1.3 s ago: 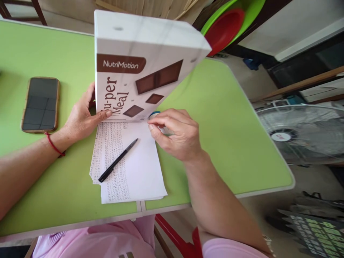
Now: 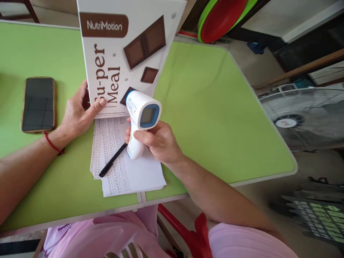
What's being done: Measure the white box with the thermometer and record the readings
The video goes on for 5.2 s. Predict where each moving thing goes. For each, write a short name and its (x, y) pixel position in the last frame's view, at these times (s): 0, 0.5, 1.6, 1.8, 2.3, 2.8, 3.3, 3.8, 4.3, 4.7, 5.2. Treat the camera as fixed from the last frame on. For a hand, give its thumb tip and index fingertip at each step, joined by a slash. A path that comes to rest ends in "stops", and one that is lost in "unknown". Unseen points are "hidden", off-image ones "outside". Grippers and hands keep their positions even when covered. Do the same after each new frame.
white and blue infrared thermometer: (140, 120) (142, 121) (143, 122) (144, 121) (173, 114) (168, 112) stops
black pen: (114, 158) (114, 158) (114, 158) (114, 158) (114, 158) (114, 158) (111, 146) (164, 119) stops
left hand: (109, 102)/(105, 91) (108, 102)/(106, 85) (107, 102)/(107, 86) (108, 104)/(105, 85) (111, 101)/(103, 79) (110, 102)/(104, 82) (109, 122)/(99, 77) (110, 125)/(101, 87) (109, 124)/(98, 84) (109, 125)/(99, 85) (110, 124)/(98, 80)
right hand: (129, 134)/(133, 130) (131, 134)/(133, 132) (132, 135)/(134, 134) (131, 135)/(133, 134) (170, 128)/(167, 111) (166, 118)/(156, 109) (130, 135)/(128, 139) (131, 121)/(134, 121) (131, 119)/(134, 125) (130, 121)/(134, 125) (133, 119)/(135, 125)

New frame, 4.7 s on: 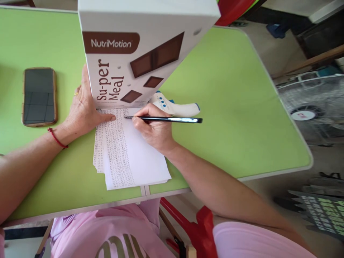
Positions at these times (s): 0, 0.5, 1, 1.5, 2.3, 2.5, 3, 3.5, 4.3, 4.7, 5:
white NutriMotion box: (135, 53) (135, 53) (135, 53) (135, 53) (135, 53) (135, 53) (135, 53) (135, 53) (127, 50) stops
white and blue infrared thermometer: (172, 107) (172, 107) (172, 107) (172, 107) (172, 107) (172, 107) (172, 107) (172, 107) (167, 112) (176, 98) (145, 112)
black pen: (164, 119) (166, 118) (166, 117) (167, 117) (169, 117) (171, 116) (168, 116) (154, 141) (117, 148) stops
left hand: (113, 121)/(103, 82) (114, 121)/(101, 76) (113, 120)/(102, 75) (113, 121)/(104, 82) (113, 120)/(104, 79) (112, 120)/(103, 77) (113, 120)/(105, 79) (113, 111)/(102, 72) (110, 99)/(100, 80) (110, 95)/(103, 85) (110, 96)/(104, 85)
right hand: (134, 118)/(138, 122) (137, 116)/(139, 122) (137, 117)/(139, 122) (138, 116)/(140, 122) (139, 116)/(142, 121) (140, 115)/(142, 121) (138, 116)/(140, 121) (145, 122)/(142, 124) (167, 122)/(171, 114) (159, 125)/(157, 111) (138, 126)/(137, 123)

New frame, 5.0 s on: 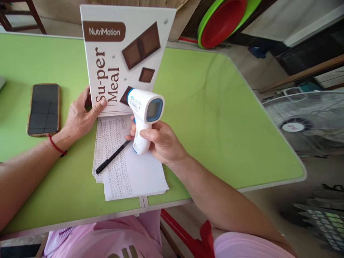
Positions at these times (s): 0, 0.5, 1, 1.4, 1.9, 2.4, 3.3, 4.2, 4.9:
white NutriMotion box: (125, 63) (125, 62) (126, 63) (126, 62) (126, 62) (128, 62) (133, 64) stops
white and blue infrared thermometer: (144, 118) (141, 120) (140, 120) (140, 121) (143, 120) (175, 115) (170, 114) stops
black pen: (115, 153) (115, 153) (115, 153) (115, 153) (115, 153) (115, 153) (111, 149) (165, 125) (162, 126)
left hand: (110, 102)/(104, 93) (111, 103)/(105, 94) (110, 103)/(105, 93) (111, 103)/(105, 94) (112, 104)/(106, 94) (111, 104)/(107, 92) (115, 120)/(104, 86) (111, 124)/(106, 85) (112, 124)/(106, 85)
right hand: (137, 132)/(136, 129) (135, 132)/(131, 129) (134, 132)/(131, 131) (133, 132)/(131, 131) (135, 137)/(134, 133) (173, 128)/(168, 111) (126, 138)/(123, 141) (133, 125)/(136, 129) (132, 126)/(135, 131)

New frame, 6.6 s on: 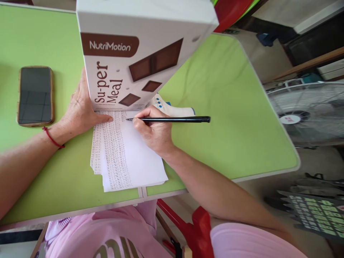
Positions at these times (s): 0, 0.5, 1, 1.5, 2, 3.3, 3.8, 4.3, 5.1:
white NutriMotion box: (134, 56) (134, 56) (134, 56) (134, 56) (134, 55) (126, 60) stops
white and blue infrared thermometer: (170, 110) (170, 110) (170, 110) (170, 110) (170, 110) (143, 123) (138, 120) stops
black pen: (168, 120) (167, 120) (166, 120) (179, 126) (110, 151) (112, 154) stops
left hand: (111, 120)/(103, 74) (111, 119)/(103, 73) (111, 120)/(103, 74) (114, 119)/(104, 79) (113, 105)/(99, 79) (109, 97)/(105, 87) (109, 98)/(107, 89) (110, 98)/(106, 89) (109, 99)/(105, 86)
right hand: (136, 119)/(138, 124) (136, 120)/(138, 124) (135, 120)/(137, 124) (140, 120)/(141, 122) (132, 139)/(127, 142) (133, 138)/(137, 134) (127, 132)/(131, 130) (128, 132)/(128, 126) (129, 132)/(131, 130)

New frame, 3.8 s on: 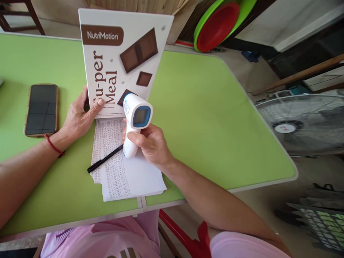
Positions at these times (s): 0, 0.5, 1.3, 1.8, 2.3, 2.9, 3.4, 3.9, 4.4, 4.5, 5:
white NutriMotion box: (123, 66) (123, 66) (123, 66) (126, 62) (128, 59) stops
white and blue infrared thermometer: (135, 122) (135, 122) (135, 122) (171, 120) (160, 117) (166, 116) stops
black pen: (109, 157) (109, 157) (109, 157) (109, 157) (109, 157) (107, 148) (170, 126) (162, 129) stops
left hand: (107, 100)/(105, 94) (107, 101)/(105, 93) (107, 102)/(104, 91) (106, 104)/(101, 88) unknown
right hand: (125, 134)/(129, 133) (126, 134)/(126, 130) (126, 134)/(129, 134) (168, 135)/(161, 115) (164, 126)/(155, 113) (127, 138)/(128, 142) (132, 127)/(133, 127) (130, 127)/(132, 132) stops

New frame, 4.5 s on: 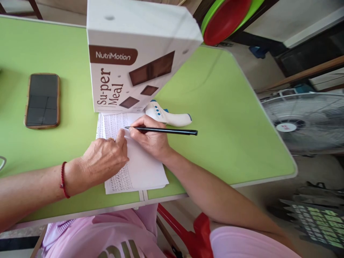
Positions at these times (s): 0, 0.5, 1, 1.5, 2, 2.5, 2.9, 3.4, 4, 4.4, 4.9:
white NutriMotion box: (132, 61) (132, 61) (132, 61) (132, 61) (132, 61) (132, 61) (132, 61) (132, 61) (130, 63) (128, 70) (128, 74)
white and blue infrared thermometer: (167, 117) (167, 117) (167, 117) (167, 117) (167, 117) (167, 117) (167, 117) (167, 117) (162, 116) (175, 114) (141, 132)
black pen: (161, 130) (162, 129) (163, 129) (164, 130) (165, 129) (165, 128) (169, 128) (129, 154) (125, 155) stops
left hand: (117, 153)/(116, 148) (118, 152)/(117, 145) (117, 151)/(117, 144) (117, 152)/(117, 144) (117, 152)/(118, 144) (117, 151)/(118, 144) (117, 153)/(117, 145) (110, 120)/(109, 128) (112, 102)/(99, 75) (109, 103)/(100, 86) (112, 104)/(107, 93)
right hand: (131, 128)/(134, 131) (132, 127)/(135, 131) (132, 126)/(136, 131) (133, 126)/(137, 131) (135, 125)/(138, 131) (134, 125)/(137, 130) (136, 124)/(138, 129) (144, 136)/(140, 142) (166, 125)/(162, 113) (165, 133)/(166, 122) (133, 150)/(136, 142)

